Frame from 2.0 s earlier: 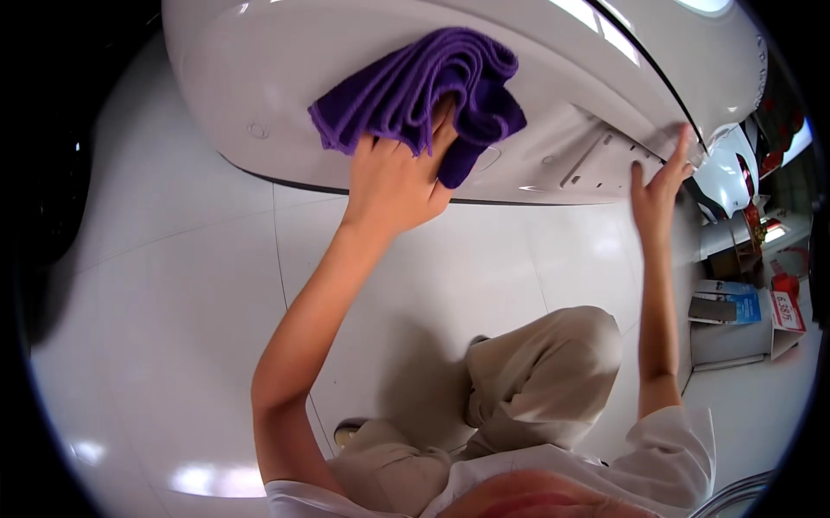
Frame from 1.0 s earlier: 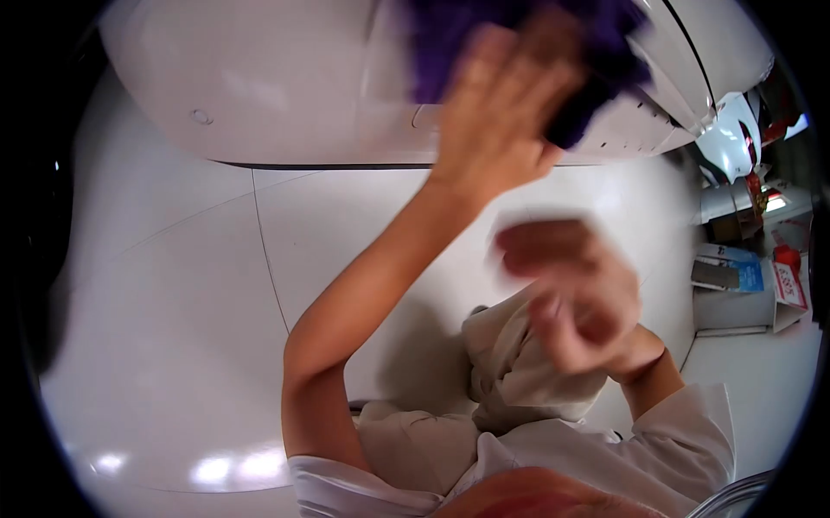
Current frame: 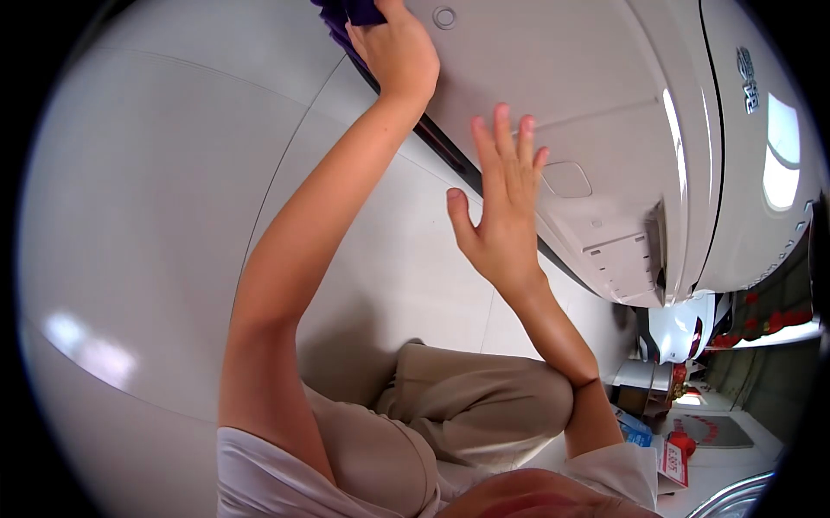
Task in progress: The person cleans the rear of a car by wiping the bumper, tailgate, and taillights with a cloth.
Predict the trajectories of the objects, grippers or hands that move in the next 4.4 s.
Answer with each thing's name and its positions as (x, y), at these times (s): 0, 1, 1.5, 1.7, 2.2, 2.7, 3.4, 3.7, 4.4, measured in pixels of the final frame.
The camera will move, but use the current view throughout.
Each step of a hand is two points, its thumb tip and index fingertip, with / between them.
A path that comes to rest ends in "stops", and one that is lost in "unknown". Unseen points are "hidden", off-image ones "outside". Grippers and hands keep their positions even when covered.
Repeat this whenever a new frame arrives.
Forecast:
purple cloth: (348, 18) (307, 34) (496, 104) (430, 66) (357, 81) (438, 177) (398, 170) (363, 154) (389, 169)
left hand: outside (341, 2)/(352, 3) (509, 179)/(519, 123) (471, 133)/(459, 84) (400, 95)/(385, 90) (453, 213)/(459, 214) (402, 187)/(413, 212) (380, 175)/(392, 176) (388, 188)/(395, 173)
right hand: (470, 188)/(494, 122) (609, 187)/(674, 177) (587, 184)/(666, 175) (583, 186)/(664, 176) (578, 179)/(663, 172) (575, 174)/(663, 172) (572, 170)/(668, 171) (558, 169)/(665, 170) (558, 173)/(664, 171)

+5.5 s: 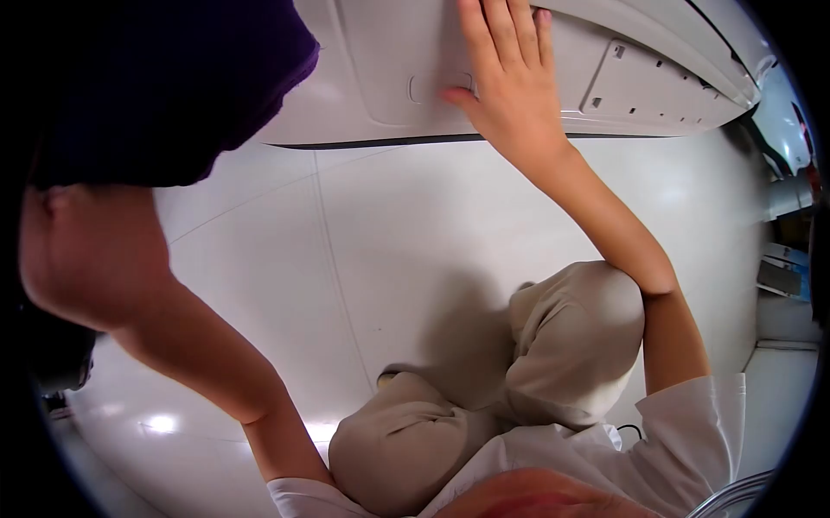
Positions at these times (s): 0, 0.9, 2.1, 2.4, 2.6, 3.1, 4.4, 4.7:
purple cloth: (175, 91) (360, 110) (513, 115) (485, 71) (457, 69) (401, 225) (456, 290) (455, 290)
right hand: (460, 92)/outside (502, 100)/(459, 33) (622, 131)/(508, 83) (559, 63)/(509, 39) (516, 71)/(513, 35) (451, 218)/(453, 199) (465, 272)/(466, 265) (461, 274)/(462, 267)

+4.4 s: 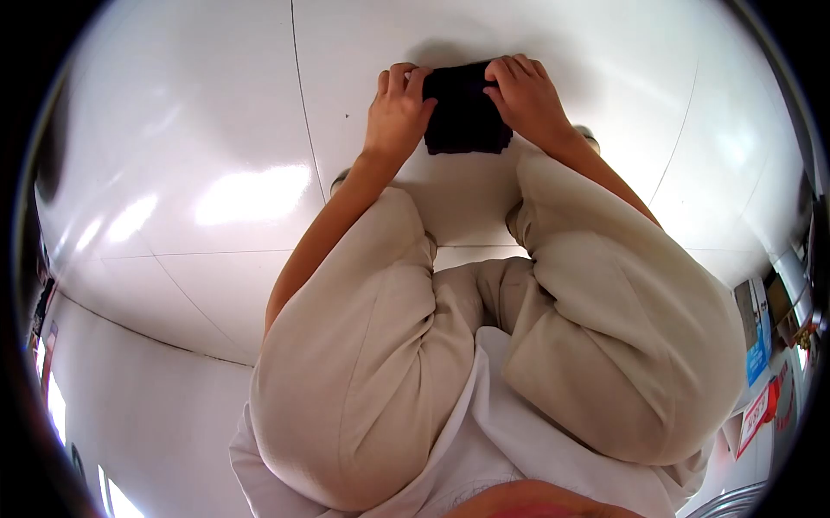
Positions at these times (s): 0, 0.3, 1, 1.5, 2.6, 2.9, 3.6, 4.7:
purple cloth: (464, 107) (462, 106) (471, 105) (466, 104) (491, 154) (469, 125) (707, 105) hidden
left hand: (429, 99)/(435, 70) (434, 95)/(442, 69) (440, 81)/(434, 69) (427, 90)/(413, 70) (479, 162)/(502, 138) (480, 127)/(518, 82) (575, 350)/(595, 345) unknown
right hand: (490, 86)/(497, 78) (481, 85)/(487, 75) (491, 107)/(507, 104) (495, 105)/(513, 93) (484, 180)/(480, 160) (472, 172)/(446, 118) (697, 162)/(698, 109) unknown

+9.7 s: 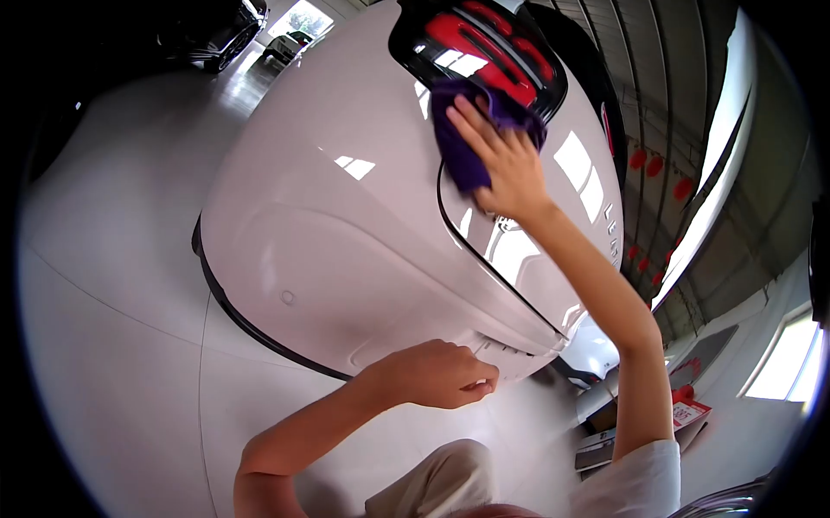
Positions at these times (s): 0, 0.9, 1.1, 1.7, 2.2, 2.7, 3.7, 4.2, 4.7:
purple cloth: (482, 129) (463, 75) (503, 73) (423, 92) (396, 46) (377, 16) (520, 120) (530, 76) (554, 222)
left hand: (482, 386)/(481, 388) (475, 273)/(491, 242) (443, 250)/(448, 197) (428, 249)/(432, 196) (419, 257)/(425, 203) (416, 262)/(418, 205) (417, 258)/(437, 201) (427, 270)/(446, 206) outside
right hand: (481, 171)/(458, 109) (468, 108)/(431, 56) (504, 104)/(485, 48) (417, 126)/(390, 78) (463, 5)/outside (383, 33)/(375, 10) (514, 160)/(505, 104) (526, 127)/(530, 57) (575, 187)/(538, 200)

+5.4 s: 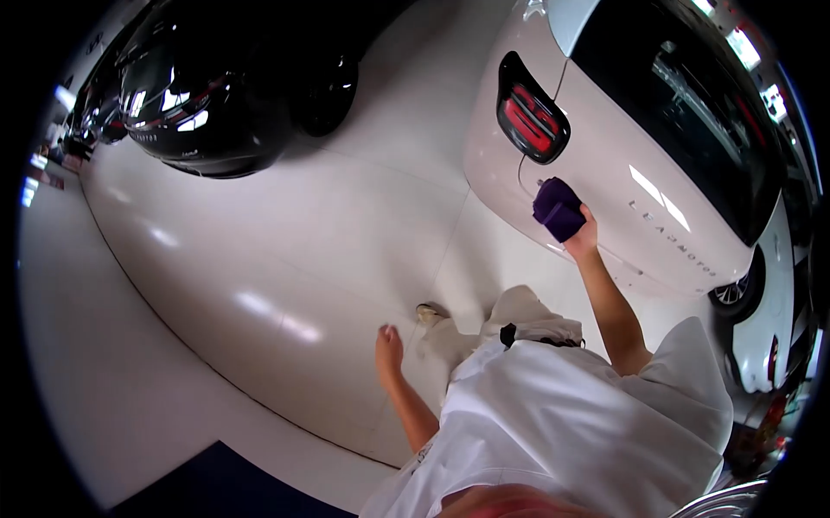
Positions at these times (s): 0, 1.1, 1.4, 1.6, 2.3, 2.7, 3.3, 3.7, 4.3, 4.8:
purple cloth: (558, 208) (640, 228) (639, 255) (649, 275) (643, 431) (691, 350) (719, 308) (725, 301) (741, 268) (732, 259)
left hand: (392, 329)/(388, 329) (509, 232)/(501, 225) (514, 236)/(509, 229) (527, 237)/(526, 231) (659, 342)/(666, 336) (696, 329)/(699, 324) (725, 296)/(723, 295) (730, 283)/(729, 282) (745, 280)/(751, 268) (736, 283)/(735, 280)
right hand: (582, 204)/(561, 192) (656, 235)/(645, 218) (654, 266)/(645, 249) (655, 288)/(650, 272) (643, 438)/(643, 427) (690, 354)/(685, 350) (720, 313)/(713, 302) (733, 303)/(723, 296) (742, 262)/(744, 264) (735, 257)/(739, 255)

